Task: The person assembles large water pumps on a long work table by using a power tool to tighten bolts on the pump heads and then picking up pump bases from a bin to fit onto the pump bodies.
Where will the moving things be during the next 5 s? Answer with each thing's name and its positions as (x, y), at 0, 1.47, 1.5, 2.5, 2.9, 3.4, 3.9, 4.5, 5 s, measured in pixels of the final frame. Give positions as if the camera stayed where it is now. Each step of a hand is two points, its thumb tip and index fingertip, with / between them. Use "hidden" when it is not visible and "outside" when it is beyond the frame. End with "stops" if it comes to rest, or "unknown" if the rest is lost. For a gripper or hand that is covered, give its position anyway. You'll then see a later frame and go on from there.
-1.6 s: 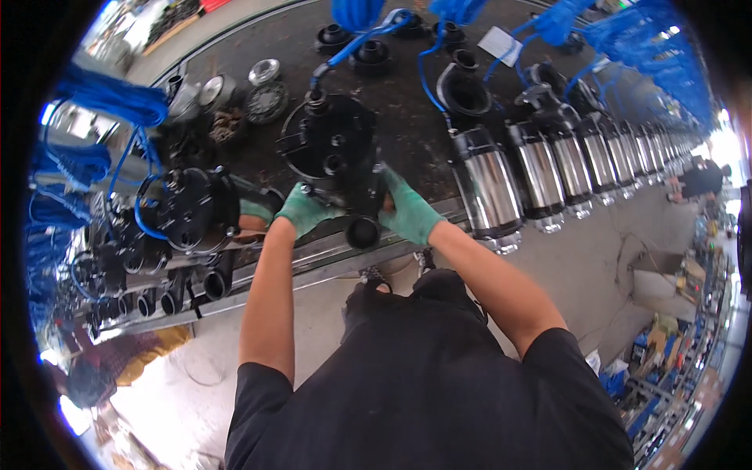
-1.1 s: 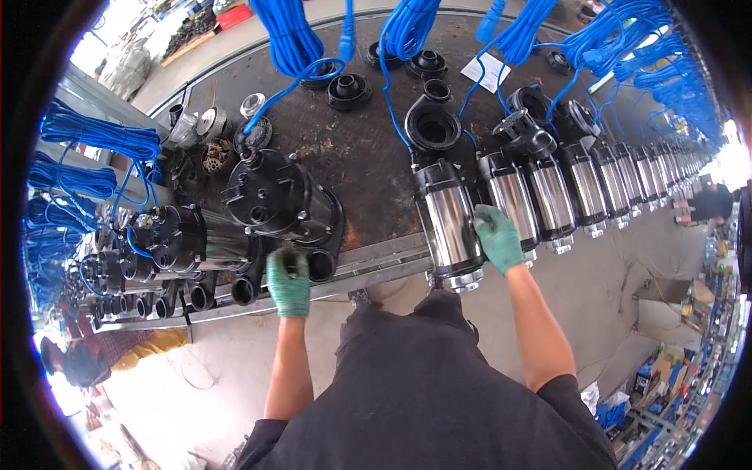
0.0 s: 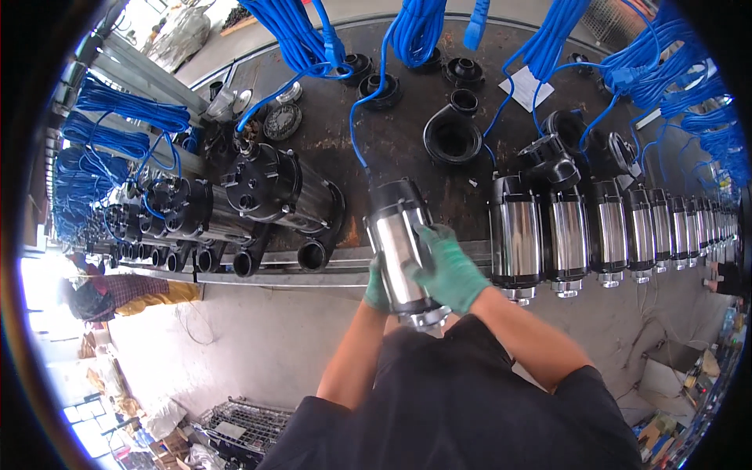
steel pump body with black cap: (404, 253) (394, 230) (394, 229) (404, 168) (419, 175) (425, 183) (427, 182) (428, 183) (434, 186)
black pump base with outlet: (452, 134) (452, 134) (452, 134) (452, 134) (452, 134) (452, 134) (452, 134) (452, 134) (431, 258)
left hand: (376, 253)/(411, 237) (342, 222)/(385, 211) (345, 217)/(391, 209) (407, 225)/(383, 145) (409, 213)/(404, 150) (402, 219)/(404, 155) (408, 242)/(402, 152) (402, 229)/(407, 155) (412, 249)/(419, 205)
right hand: (410, 266)/(424, 224) (432, 194)/(399, 203) (434, 190)/(396, 199) (419, 231)/(426, 114) (424, 235)/(446, 125) (431, 238)/(445, 138) (427, 240)/(456, 141) (428, 240)/(456, 142) (438, 275)/(458, 231)

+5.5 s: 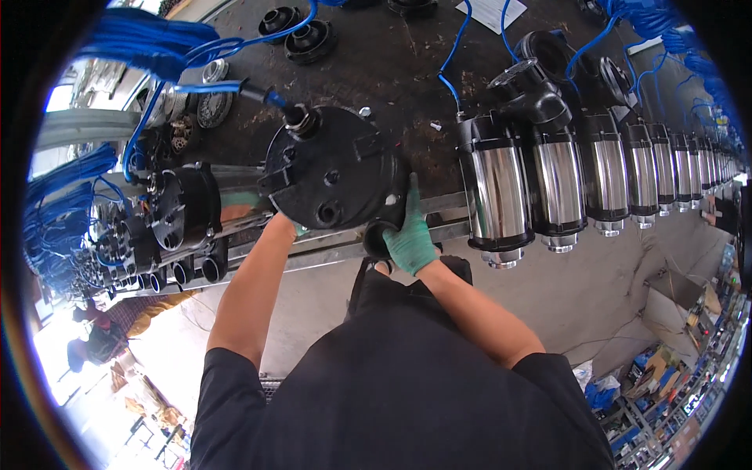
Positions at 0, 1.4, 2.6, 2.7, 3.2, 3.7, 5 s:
steel pump body with black cap: (334, 170) (335, 173) (344, 169) (329, 173) (349, 171) (435, 120) (446, 102)
black pump base with outlet: (388, 217) (367, 187) (378, 193) (378, 201) (355, 229) (344, 200) (360, 198)
left hand: (340, 187)/(347, 164) (288, 99)/(293, 109) (305, 105)/(326, 113) (308, 105)/(323, 114) (312, 178)/(309, 154) (400, 220)/(363, 183) (404, 239)/(384, 185)
right hand: (388, 227)/(416, 172) (367, 232)/(390, 185) (370, 233)/(396, 182) (377, 232)/(397, 179) (378, 148)/(380, 78) (409, 17)/(425, 30) (380, 8)/(402, 24)

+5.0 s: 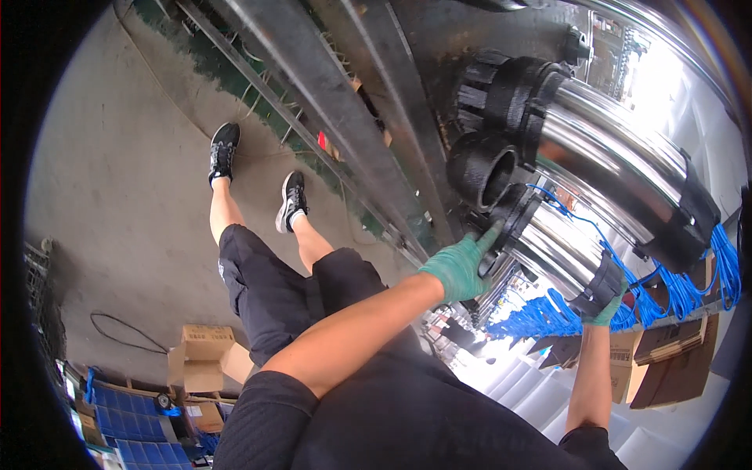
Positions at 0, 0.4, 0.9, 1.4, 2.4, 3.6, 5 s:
steel pump body with black cap: (559, 250) (564, 250) (554, 250) (575, 261) (586, 271) (514, 194) (562, 180)
black pump base with outlet: (498, 221) (498, 220) (498, 212) (486, 221) (469, 239) (487, 240) (474, 188)
left hand: (487, 279)/(493, 221) (487, 282)/(497, 226) (477, 282)/(482, 218) (451, 259)/(469, 204) (460, 249)/(462, 188) (458, 174)/(465, 152) (450, 154)/(457, 141)
right hand: (623, 270)/(608, 253) (572, 274)/(601, 246) (619, 274)/(608, 262) (613, 263)/(607, 248) (556, 247)/(569, 231) (482, 243)/(501, 206) (489, 211)/(513, 183)

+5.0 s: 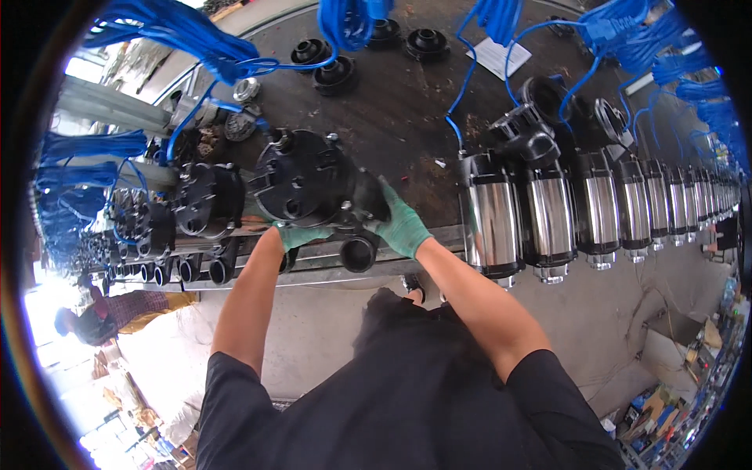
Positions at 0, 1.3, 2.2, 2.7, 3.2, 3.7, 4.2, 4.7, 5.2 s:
steel pump body with black cap: (491, 217) (491, 217) (467, 222) (433, 229) (429, 228) (429, 227) (438, 224) (534, 135) (527, 150)
black pump base with outlet: (524, 135) (532, 139) (520, 126) (495, 138) (495, 190) (513, 216) stops
left hand: (329, 228)/(337, 211) (458, 253)/(448, 222) (466, 230)/(443, 188) (439, 231)/(399, 199) (433, 227)/(399, 202) (409, 220)/(418, 227) (432, 227)/(416, 208) (541, 213)/(496, 95) (527, 207)/(492, 114)
right hand: (364, 221)/(376, 176) (544, 139)/(539, 140) (501, 145)/(500, 145) (495, 186)/(493, 164) (497, 249)/(496, 240) (437, 228)/(449, 237) (455, 247)/(450, 219) (542, 204)/(536, 116) (537, 209)/(518, 133)

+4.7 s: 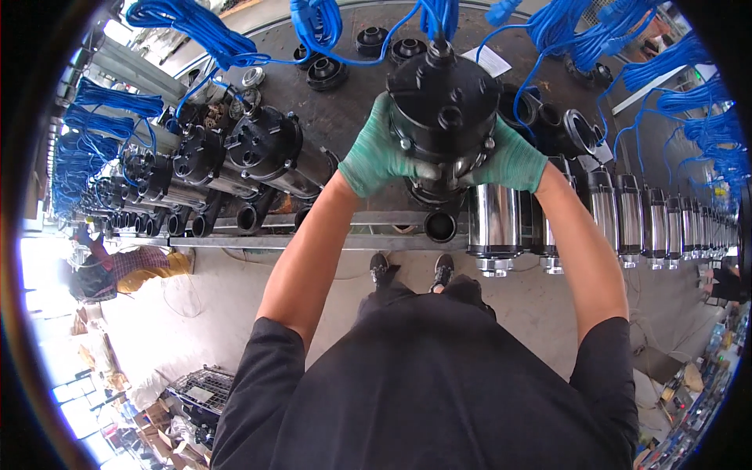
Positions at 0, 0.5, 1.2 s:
steel pump body with black cap: (442, 115) (452, 134) (448, 143)
left hand: (437, 178)/(413, 85) (441, 182)/(422, 105) (436, 196)/(418, 114)
right hand: (459, 182)/(456, 103) (460, 190)/(456, 126) (459, 168)/(451, 134)

